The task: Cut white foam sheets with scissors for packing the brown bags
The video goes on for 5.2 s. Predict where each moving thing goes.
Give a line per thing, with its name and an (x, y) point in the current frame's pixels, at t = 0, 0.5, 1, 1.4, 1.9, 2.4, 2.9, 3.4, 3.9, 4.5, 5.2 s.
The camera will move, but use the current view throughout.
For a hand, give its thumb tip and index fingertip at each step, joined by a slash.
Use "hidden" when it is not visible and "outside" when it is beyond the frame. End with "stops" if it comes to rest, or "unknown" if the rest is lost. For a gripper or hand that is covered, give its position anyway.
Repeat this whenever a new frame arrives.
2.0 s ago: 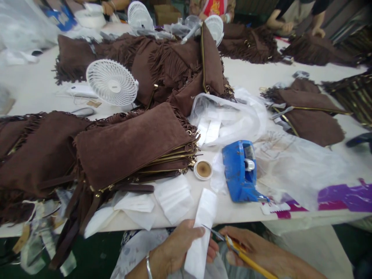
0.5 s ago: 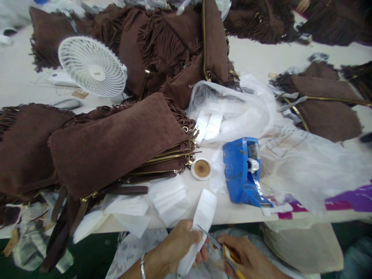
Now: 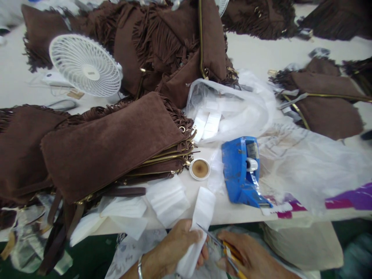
yellow-handled scissors: (226, 248) (226, 248) (226, 248) (227, 246) (230, 249) (231, 253) (230, 254) (233, 257) (231, 254) (227, 251) (228, 250)
white foam strip bundle: (198, 231) (201, 227) (202, 227) (204, 226) (205, 226) (207, 227) (208, 229) (210, 229) (211, 230) (207, 229) (208, 230)
left hand: (203, 233)/(207, 240) (204, 235)/(206, 245) (207, 236)/(210, 245) (207, 235)/(210, 242) (210, 231)/(210, 241) (209, 230)/(208, 241) (211, 235)/(211, 246) (214, 236)/(215, 247) (214, 242)/(215, 249) (212, 233)/(214, 242) (210, 224)/(213, 236)

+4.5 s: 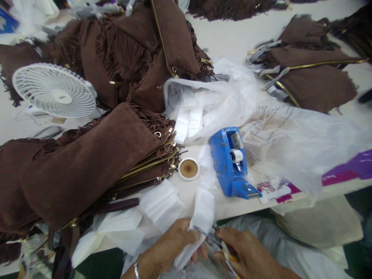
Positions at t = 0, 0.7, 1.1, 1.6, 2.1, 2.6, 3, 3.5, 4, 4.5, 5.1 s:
yellow-handled scissors: (224, 248) (224, 246) (221, 246) (221, 245) (219, 244) (216, 242) (214, 238) (213, 235) (217, 244) (227, 219) (228, 208)
white foam strip bundle: (199, 229) (199, 231) (201, 225) (201, 221) (201, 220) (200, 219) (199, 218) (196, 215) (183, 240) (189, 227) (196, 211)
left hand: (202, 233)/(207, 241) (200, 225)/(206, 235) (200, 225)/(202, 243) (200, 223)/(200, 241) (201, 225)/(201, 243) (202, 227)/(203, 243) (201, 226)/(199, 243) (198, 224)/(201, 239) (188, 234)/(188, 247) unknown
right hand: (217, 256)/(218, 250) (217, 252)/(223, 252) (218, 254)/(216, 249) (215, 253)/(218, 253) (213, 252)/(215, 251) (212, 250)/(211, 246) (212, 248)/(208, 239) (209, 240)/(210, 239) (219, 263)/(213, 242) (227, 230)/(226, 212) (234, 220)/(223, 204)

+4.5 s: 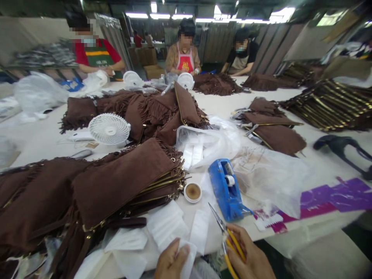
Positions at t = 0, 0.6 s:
white foam strip bundle: (194, 247) (201, 229)
right hand: (228, 247)/(227, 230) (234, 241)/(224, 225)

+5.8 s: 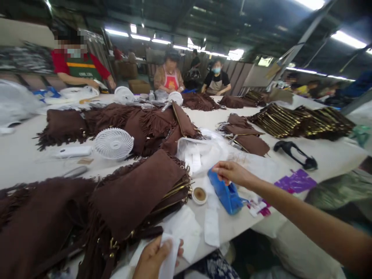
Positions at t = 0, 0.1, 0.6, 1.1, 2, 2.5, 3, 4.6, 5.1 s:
white foam strip bundle: (169, 256) (175, 263) (208, 225) (213, 220) (217, 236) (219, 237) (206, 227) (211, 216) (206, 166)
short white foam pieces: (212, 226) (212, 226) (212, 226) (212, 226) (221, 224) (227, 222) (218, 202) hidden hidden
left hand: (174, 238)/(178, 240) (180, 239)/(183, 239) (214, 221)/(215, 229) (215, 226)/(216, 223) (220, 238)/(221, 233) (215, 220)/(218, 218) (201, 213)/(203, 207) (214, 215)/(212, 212) unknown
right hand: (214, 172)/(215, 175) (219, 198)/(221, 202) (225, 227)/(223, 217) (225, 240)/(227, 231) unknown

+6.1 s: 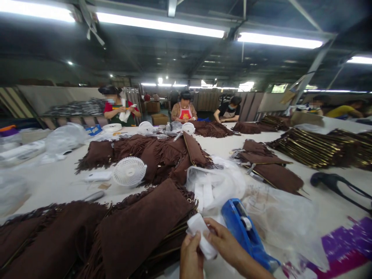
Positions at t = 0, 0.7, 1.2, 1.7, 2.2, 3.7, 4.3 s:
white foam strip bundle: (202, 235) (215, 237) (219, 228) (229, 232) hidden (220, 231) (220, 231)
blue tape dispenser: (245, 232) (245, 232) (248, 236) (261, 242) (256, 238) (246, 242) (246, 242)
left hand: (200, 230)/(200, 224) (217, 229)/(219, 226) (222, 223)/(225, 216) (235, 217)/(233, 220) (231, 216)/(231, 216) unknown
right hand: (204, 231)/(198, 224) (242, 223)/(246, 207) (240, 218)/(247, 210) (257, 223)/(265, 211) (250, 219)/(258, 208) outside/(210, 257) outside/(181, 272)

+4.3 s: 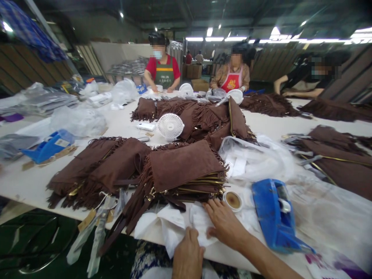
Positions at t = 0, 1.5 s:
left hand: (198, 250)/(199, 235) (199, 241)/(192, 211)
right hand: (208, 231)/(203, 207) (217, 234)/(213, 217)

